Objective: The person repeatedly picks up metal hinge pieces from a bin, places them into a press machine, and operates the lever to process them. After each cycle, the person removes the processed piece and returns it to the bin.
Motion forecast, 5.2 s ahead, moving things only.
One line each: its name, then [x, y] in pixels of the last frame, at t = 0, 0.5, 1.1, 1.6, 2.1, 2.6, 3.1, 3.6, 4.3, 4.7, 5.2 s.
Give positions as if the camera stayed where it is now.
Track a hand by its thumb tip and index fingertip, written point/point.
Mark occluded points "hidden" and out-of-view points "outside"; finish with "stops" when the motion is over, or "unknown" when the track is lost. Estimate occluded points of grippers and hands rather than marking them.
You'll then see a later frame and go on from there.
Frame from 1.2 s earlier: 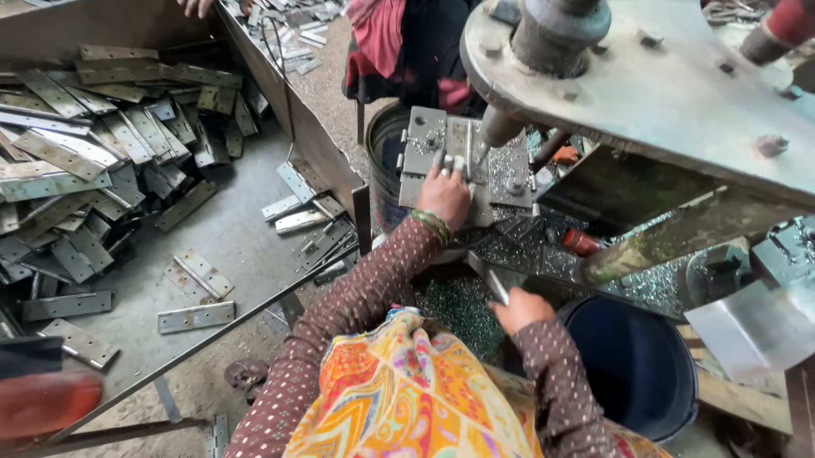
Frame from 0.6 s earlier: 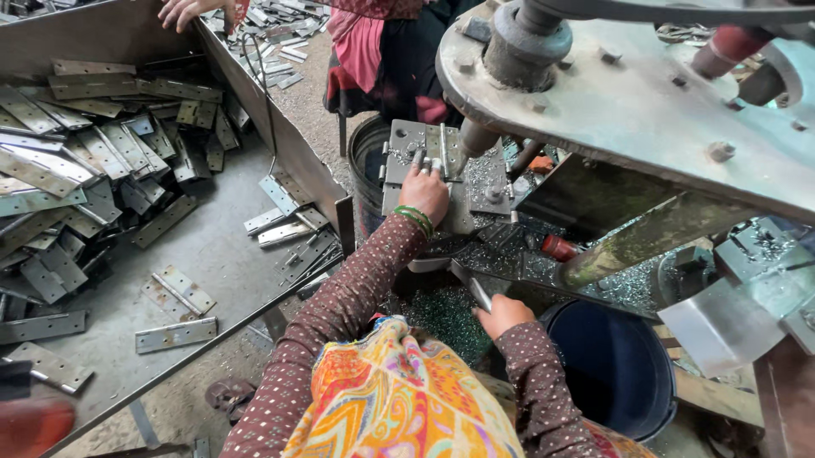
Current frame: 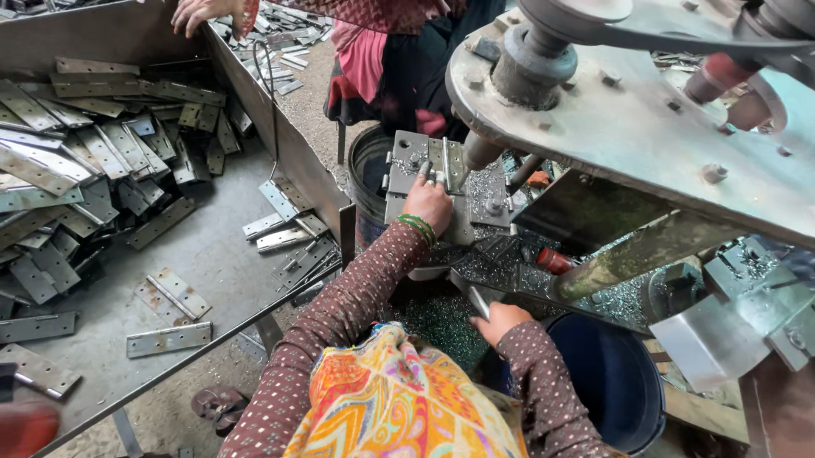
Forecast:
steel hinge: [446, 169] [448, 169] [451, 168] [451, 182] [453, 198] [473, 240] [441, 202] [455, 208] [454, 211] [453, 208] [452, 194]
bent metal lever handle: [474, 296] [473, 304] [467, 309] [458, 331] [482, 325] [476, 299] [478, 303] [472, 305] [465, 313] [474, 300] [478, 303]
left hand: [443, 204]/[435, 209] [446, 204]/[438, 208] [443, 205]/[438, 203] [445, 208]/[441, 204] [448, 240]/[442, 243] [460, 256]/[464, 244] [431, 220]/[421, 199] [460, 242]/[449, 214] [449, 247]/[440, 231] [449, 237]/[444, 228] [447, 222]/[443, 213]
right hand: [473, 324]/[492, 327] [472, 326]/[492, 329] [467, 336]/[486, 339] [463, 351]/[478, 353] [479, 345]/[504, 352] [474, 319]/[496, 326] [473, 321]/[496, 330] [472, 324]/[492, 333] [462, 334]/[481, 339] [471, 322]/[492, 329] [472, 324]/[492, 330]

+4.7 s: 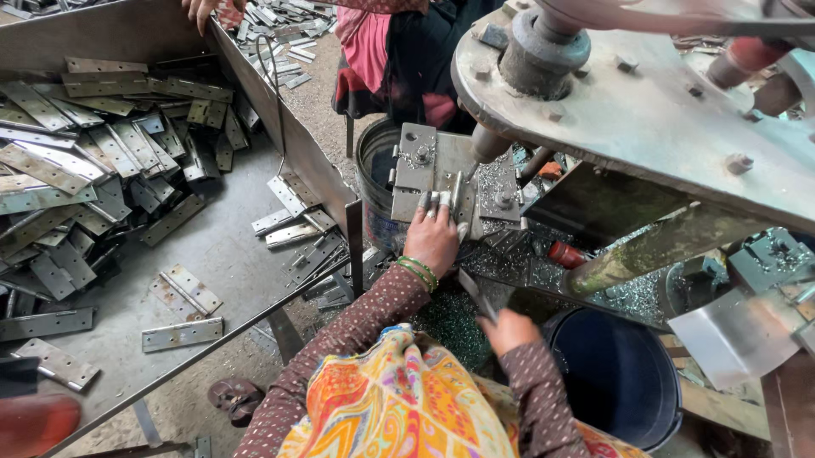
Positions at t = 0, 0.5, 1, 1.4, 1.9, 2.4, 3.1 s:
steel hinge: [455, 204] [453, 189] [454, 186] [458, 153] [464, 171] [459, 174] [453, 159]
bent metal lever handle: [479, 296] [482, 299] [481, 294] [477, 275] [474, 309] [485, 299] [470, 303]
left hand: [451, 234]/[446, 224] [449, 218]/[445, 209] [450, 218]/[446, 208] [451, 204]/[446, 199] [465, 221]/[456, 218] [450, 215]/[449, 192] [439, 206]/[435, 201]
right hand: [476, 319]/[497, 326] [477, 321]/[497, 327] [479, 320]/[495, 324] [477, 309]/[497, 317] [472, 336]/[489, 344] [482, 320]/[505, 325] [476, 326]/[491, 324]

